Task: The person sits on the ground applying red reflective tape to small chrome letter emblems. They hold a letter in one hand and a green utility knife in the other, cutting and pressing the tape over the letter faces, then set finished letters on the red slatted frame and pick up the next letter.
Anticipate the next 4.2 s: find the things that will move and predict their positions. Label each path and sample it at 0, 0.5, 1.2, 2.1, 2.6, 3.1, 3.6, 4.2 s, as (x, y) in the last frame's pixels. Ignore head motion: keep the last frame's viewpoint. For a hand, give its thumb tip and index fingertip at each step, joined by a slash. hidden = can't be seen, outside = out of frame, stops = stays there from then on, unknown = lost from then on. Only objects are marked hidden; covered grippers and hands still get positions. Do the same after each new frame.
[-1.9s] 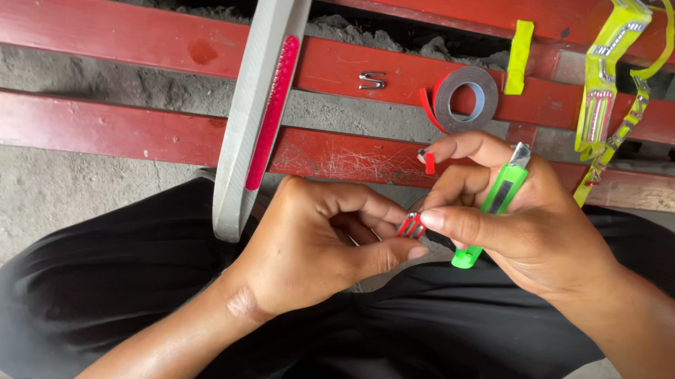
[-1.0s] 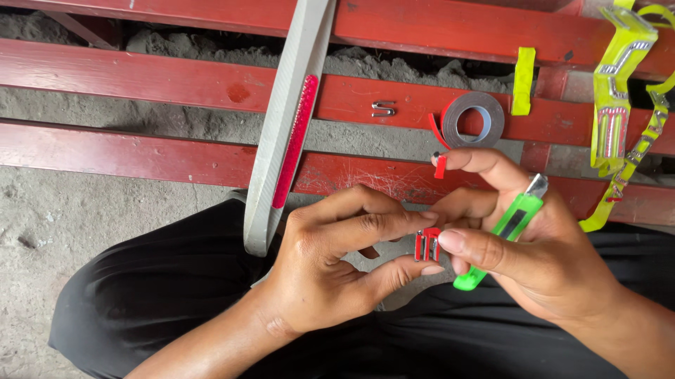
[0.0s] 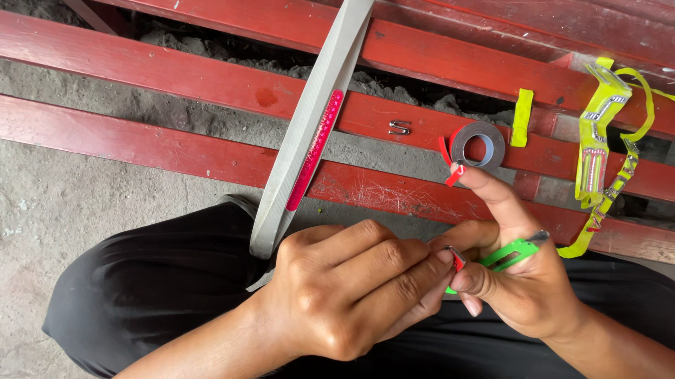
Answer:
green utility knife: (504, 258) (508, 260) (489, 261) (489, 255) (494, 257) (493, 258) (493, 265) (496, 280)
chrome letter E with red tape: (456, 260) (452, 261) (442, 264) (449, 253) (450, 246) (444, 257) (441, 263) (440, 271)
small strip of red tape: (455, 176) (461, 181) (438, 184) (440, 180) (443, 177) (439, 187) (430, 193) (454, 198)
left hand: (438, 266)/(443, 249) (428, 279)/(429, 258) (424, 276)/(422, 266) (416, 265)/(422, 258) (426, 254)/(413, 246) (427, 268)/(428, 242) (406, 266)/(413, 252) (414, 277)/(415, 268)
right hand: (465, 276)/(465, 171) (456, 272)/(470, 177) (461, 277)/(442, 185) (474, 260)/(446, 177) (474, 247)/(440, 178) (459, 270)/(445, 186) (445, 280)/(435, 196) (458, 286)/(451, 195)

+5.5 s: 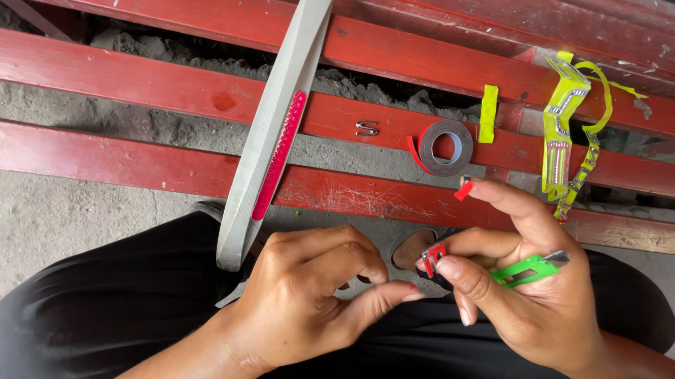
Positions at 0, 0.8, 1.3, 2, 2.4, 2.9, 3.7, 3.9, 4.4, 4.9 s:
green utility knife: (519, 273) (517, 270) (506, 275) (487, 298) (492, 302) (497, 283) (488, 278) (493, 281) (516, 305) (530, 294)
chrome letter E with red tape: (433, 259) (437, 264) (467, 297) (470, 331) (445, 337) (421, 299) (415, 289) (415, 290) (427, 299) (437, 279)
small strip of red tape: (463, 189) (459, 189) (452, 207) (410, 249) (397, 258) (380, 272) (394, 303) (398, 311) hidden hidden
left hand: (408, 294)/(376, 282) (369, 267)/(395, 251) (409, 282)/(400, 255) (381, 291)/(412, 262) (394, 264)/(389, 259) (366, 254)/(362, 255) (392, 302)/(395, 300) (390, 312)/(398, 304) (397, 276)/(412, 266) (399, 279)/(416, 261)
right hand: (458, 266)/(473, 187) (462, 268)/(466, 187) (481, 290)/(445, 202) (488, 316)/(424, 239) (464, 331)/(405, 263) (440, 301)/(416, 251) (427, 291)/(412, 242) (430, 295)/(417, 241) (446, 314)/(436, 249) (455, 295)/(455, 231)

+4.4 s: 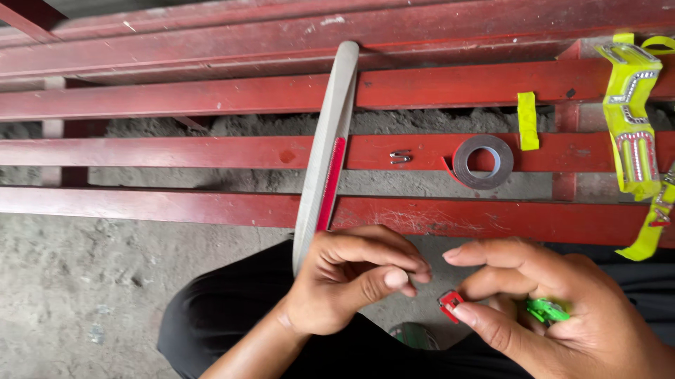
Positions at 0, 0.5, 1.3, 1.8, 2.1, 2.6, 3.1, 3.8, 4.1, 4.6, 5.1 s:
green utility knife: (546, 311) (534, 294) (522, 313) (520, 301) (516, 299) (511, 302) (511, 302) (506, 301) (504, 300) (513, 293) (508, 293)
chrome letter E with red tape: (452, 305) (444, 283) (431, 285) (431, 275) (426, 275) (422, 275) stops
left hand: (396, 278)/(413, 270) (403, 282)/(414, 266) (402, 292)/(408, 281) (411, 286)/(414, 278) (408, 283)/(412, 276) (407, 285)/(406, 275) (407, 288)/(406, 277) (405, 278)/(416, 279) (409, 281)/(420, 278) (405, 272)/(412, 274) (410, 286)/(411, 282)
right hand: (473, 319)/(458, 258) (466, 298)/(457, 239) (450, 299)/(457, 248) (453, 288)/(468, 233) (455, 286)/(469, 231) (450, 287)/(465, 236) (451, 284)/(467, 237) (445, 287)/(459, 231) (446, 287)/(456, 234) stops

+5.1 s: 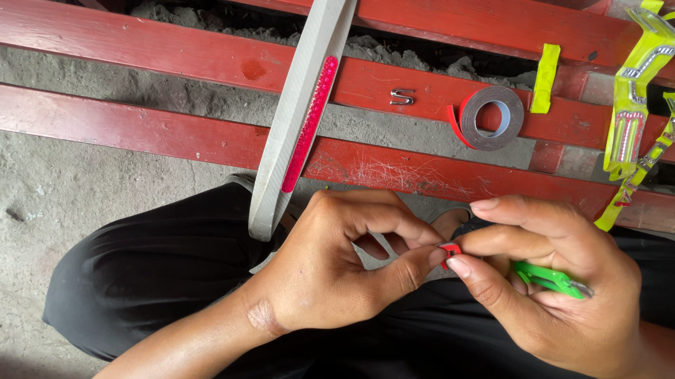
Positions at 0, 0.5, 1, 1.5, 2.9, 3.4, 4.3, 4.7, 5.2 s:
green utility knife: (548, 278) (536, 268) (531, 240) (516, 237) (500, 253) (462, 245) (452, 243) (450, 223) (442, 211)
chrome letter E with red tape: (449, 253) (450, 245) (453, 238) (463, 242) (392, 173) stops
left hand: (435, 263)/(435, 257) (431, 251)/(431, 248) (423, 262)/(442, 237) (418, 266)/(432, 250) (378, 191)/(389, 181) (397, 237)/(415, 193) (390, 243)/(388, 231) (381, 242)/(391, 231) (383, 245)/(395, 234)
right hand: (467, 264)/(491, 199) (454, 266)/(475, 190) (466, 246)/(466, 175) (480, 235)/(469, 174) (491, 219)/(437, 212) (445, 252)/(441, 247) (442, 251)/(434, 245) (440, 231)/(431, 201) (438, 222)/(429, 195)

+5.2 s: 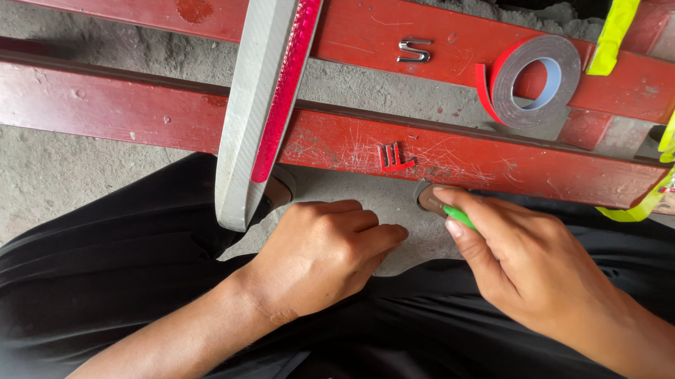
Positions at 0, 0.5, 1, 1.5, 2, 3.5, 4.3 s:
green utility knife: (459, 216) (431, 214) (426, 201) (427, 200) (424, 200) stops
left hand: (382, 253)/(396, 240) (362, 187)/(384, 164) (364, 180)/(381, 162) (364, 176)/(375, 168) (367, 178)/(360, 181) stops
right hand: (453, 230)/(443, 193) (419, 212)/(418, 209) (414, 198)/(419, 196) (415, 197)/(420, 195) (412, 196)/(416, 194) (409, 199)/(414, 195) (412, 203)/(413, 192)

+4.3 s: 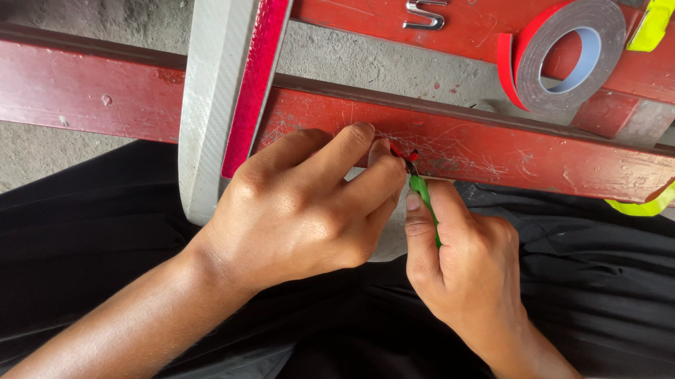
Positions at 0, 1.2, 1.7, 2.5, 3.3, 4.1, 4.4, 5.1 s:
green utility knife: (424, 200) (459, 195) (553, 177) (513, 204) (510, 204) (524, 217) (520, 229) (516, 224)
small strip of red tape: (412, 157) hidden hidden (476, 146) (469, 165) (487, 160) (481, 181) (476, 186)
left hand: (365, 173)/(357, 178) (369, 180)/(391, 159) (371, 189)/(373, 168) (393, 199)/(397, 171) (395, 194)/(405, 167) (388, 191)/(407, 168) (382, 194)/(394, 171) (386, 196)/(420, 111)
right hand: (413, 201)/(414, 189) (414, 171)/(423, 162) (524, 131)/(520, 143) (471, 174)/(487, 150) (479, 169)/(472, 170) (479, 188)/(494, 159) (489, 201)/(488, 176) (493, 189)/(483, 180)

